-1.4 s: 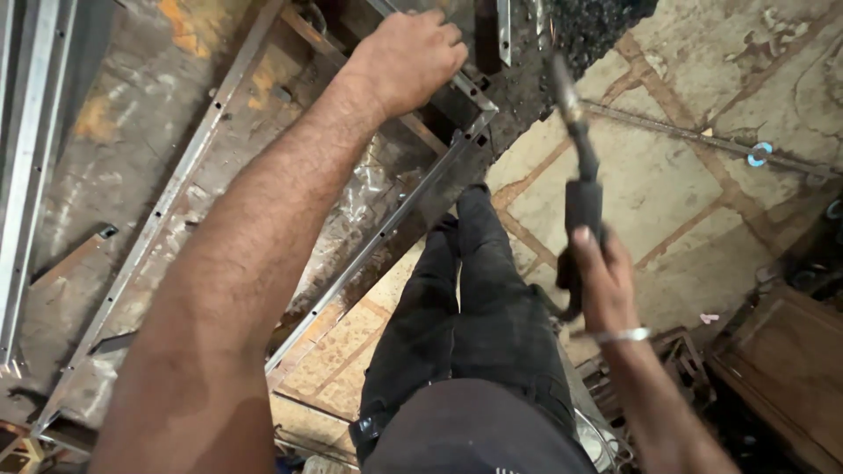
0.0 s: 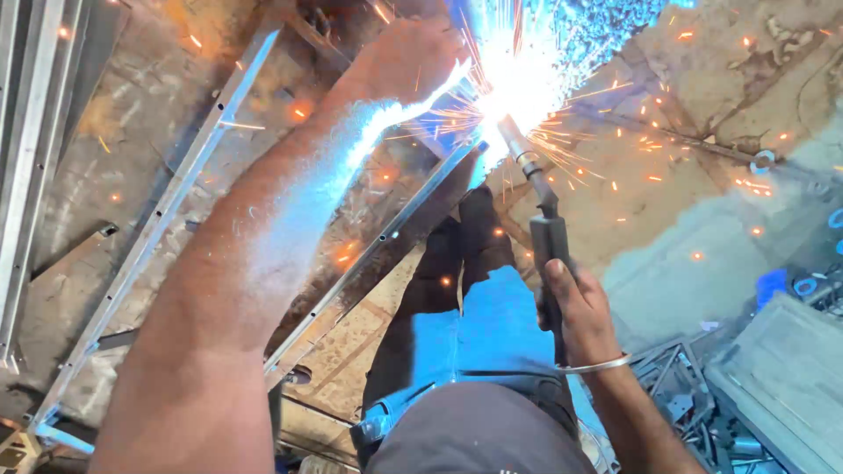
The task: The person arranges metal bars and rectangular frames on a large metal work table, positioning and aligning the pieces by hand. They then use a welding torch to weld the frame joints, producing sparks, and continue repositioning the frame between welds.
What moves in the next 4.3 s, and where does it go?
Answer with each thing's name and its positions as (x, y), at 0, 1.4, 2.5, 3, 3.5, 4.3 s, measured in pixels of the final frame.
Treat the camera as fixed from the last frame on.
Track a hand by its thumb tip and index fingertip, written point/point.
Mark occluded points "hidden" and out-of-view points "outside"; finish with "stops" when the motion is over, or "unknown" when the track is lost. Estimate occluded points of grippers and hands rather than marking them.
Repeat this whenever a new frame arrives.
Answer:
welding torch: (547, 230) (553, 227) (560, 215) (558, 212) (399, 252) outside
long rectangular metal frame: (257, 217) (284, 257) stops
left hand: (446, 71)/(448, 63) (536, 239)/(490, 193) (537, 229)/(485, 181) (536, 232)/(480, 183) (354, 336)/(356, 302) (259, 467)/(281, 450)
right hand: (556, 264)/(542, 279) (556, 260)/(549, 260) (564, 248)/(559, 252) (565, 244)/(558, 246) (426, 290)/(443, 278) outside

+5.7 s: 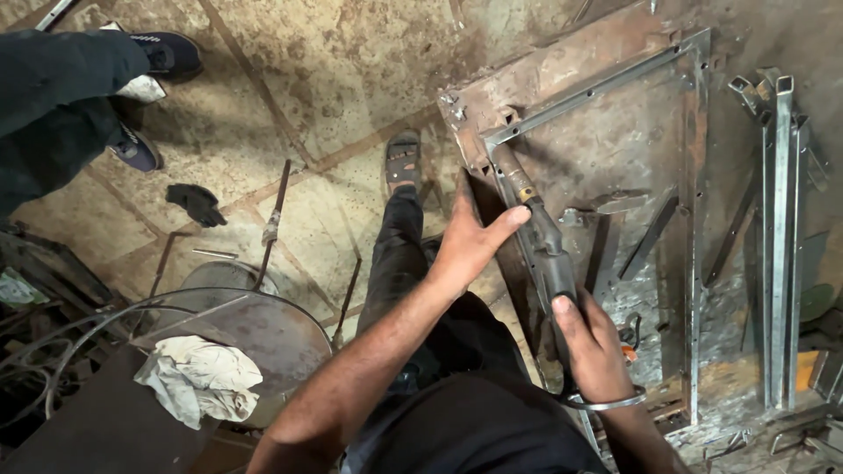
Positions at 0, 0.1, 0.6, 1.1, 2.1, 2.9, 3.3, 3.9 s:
welding torch: (553, 263) (551, 259) (551, 266) (542, 256) (661, 261) (740, 255) (742, 252) (739, 246)
long rectangular metal frame: (616, 263) (616, 263) (616, 263) (616, 263) (616, 263) (596, 303) (599, 300) (603, 299)
left hand: (523, 213)/(480, 165) (517, 209)/(478, 170) (516, 220)/(476, 182) (505, 212)/(465, 173) (599, 282)/(562, 212) (714, 113)/(679, 25) (703, 108)/(671, 25) (671, 153)/(658, 46)
right hand: (560, 299)/(550, 281) (558, 295)/(546, 281) (556, 303)/(548, 295) (549, 291)/(540, 278) (653, 308)/(635, 308) (738, 292)/(702, 304) (745, 290)/(702, 305) (744, 286)/(701, 296)

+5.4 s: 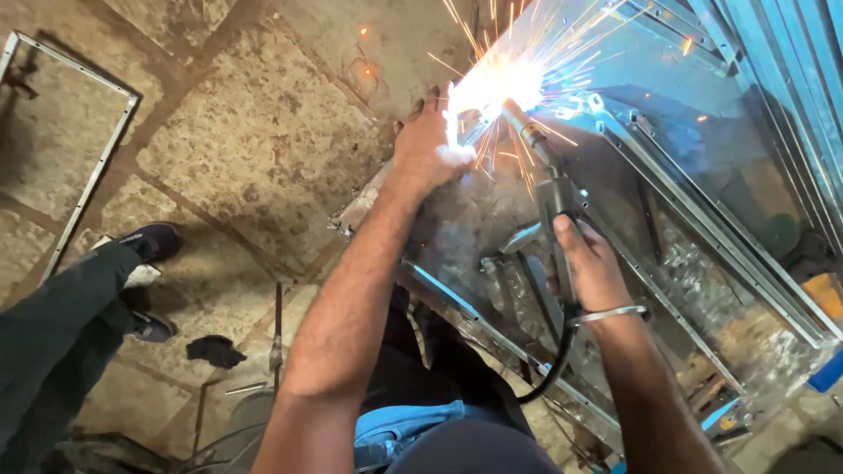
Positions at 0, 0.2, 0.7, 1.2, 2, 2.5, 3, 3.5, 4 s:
welding torch: (555, 195) (589, 210) outside (672, 430) hidden hidden hidden hidden hidden
long rectangular metal frame: (543, 287) (566, 290) (630, 344) (630, 344) (620, 369) (609, 354) (616, 362) (597, 359) (589, 354)
hammer with square metal handle: (529, 283) (529, 283) (529, 283) (529, 283) (529, 283) (529, 283) (529, 283) (512, 279) (512, 277)
left hand: (468, 159)/(441, 79) (476, 155)/(453, 83) (383, 175)/(386, 150) (458, 313)/(440, 280) (441, 222)/(408, 207) (420, 199)/(402, 185) (436, 208)/(414, 192) (435, 219)/(432, 182) (444, 227)/(442, 198)
right hand: (563, 221)/(547, 232) (597, 236)/(580, 245) outside (658, 425)/(654, 428) unknown

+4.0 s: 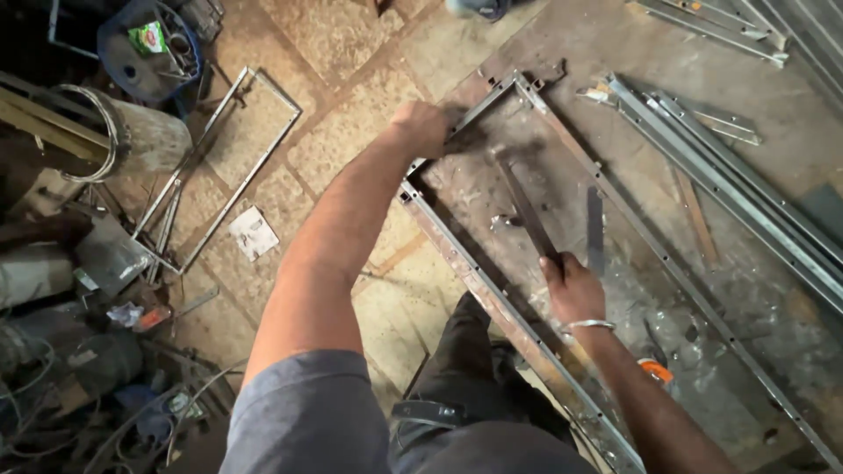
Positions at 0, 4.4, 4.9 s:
long rectangular metal frame: (606, 296) (573, 222) (600, 238)
hammer with square metal handle: (529, 217) (601, 256) (601, 256)
right hand: (546, 262)/(553, 266) (673, 471)/(678, 470) outside

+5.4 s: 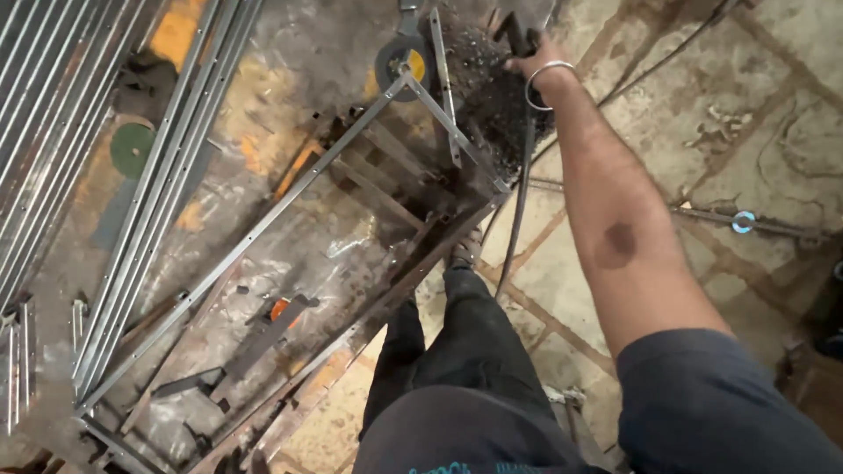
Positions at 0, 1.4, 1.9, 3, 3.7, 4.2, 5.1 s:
welding torch: (527, 53) (735, 464) (616, 408) (606, 391) (609, 389) stops
long rectangular metal frame: (296, 283) (324, 380) stops
left hand: (273, 435)/(253, 431) outside (572, 396)/(542, 370) (591, 377)/(553, 342) (593, 373)/(557, 339) (596, 378)/(578, 358) (595, 378)/(578, 359)
right hand: (510, 68)/(537, 38) (726, 429)/(713, 408) (621, 432)/(612, 423) (614, 422)/(609, 436) (615, 418)/(607, 428) (619, 414)/(609, 415) (616, 413)/(607, 417)

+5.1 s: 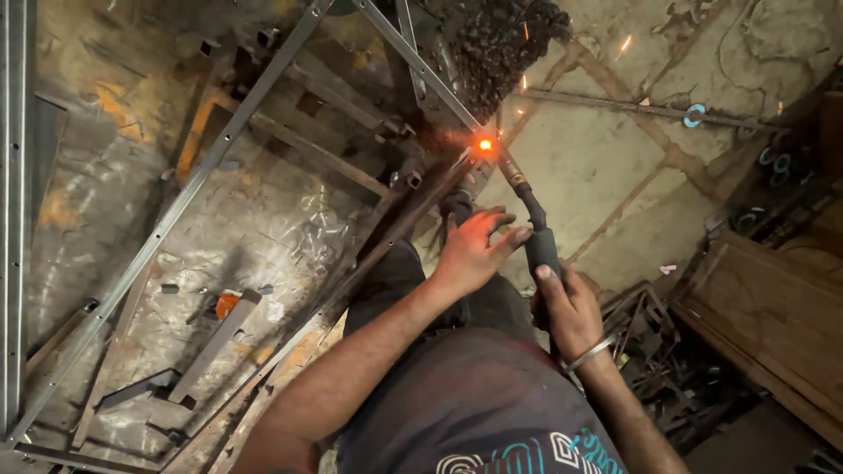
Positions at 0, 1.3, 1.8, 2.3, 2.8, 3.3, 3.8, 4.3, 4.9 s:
welding torch: (540, 242) (538, 236) (537, 233) (538, 224) (460, 163) (438, 143) (439, 139) (442, 135) (441, 132)
left hand: (525, 237)/(510, 218) (524, 230)/(512, 214) (520, 224)/(511, 213) (454, 190)/(445, 172) (393, 132)/(364, 115) (417, 146)/(395, 126) (418, 139)/(389, 125) (407, 137)/(392, 122) (411, 130)/(383, 115)
right hand: (543, 269)/(534, 272) (542, 265)/(533, 268) (540, 260)/(531, 275) (543, 251)/(536, 251) (465, 194)/(466, 205) (441, 175)/(443, 187) (442, 169)/(438, 178) (445, 167)/(444, 179) (444, 162)/(443, 175)

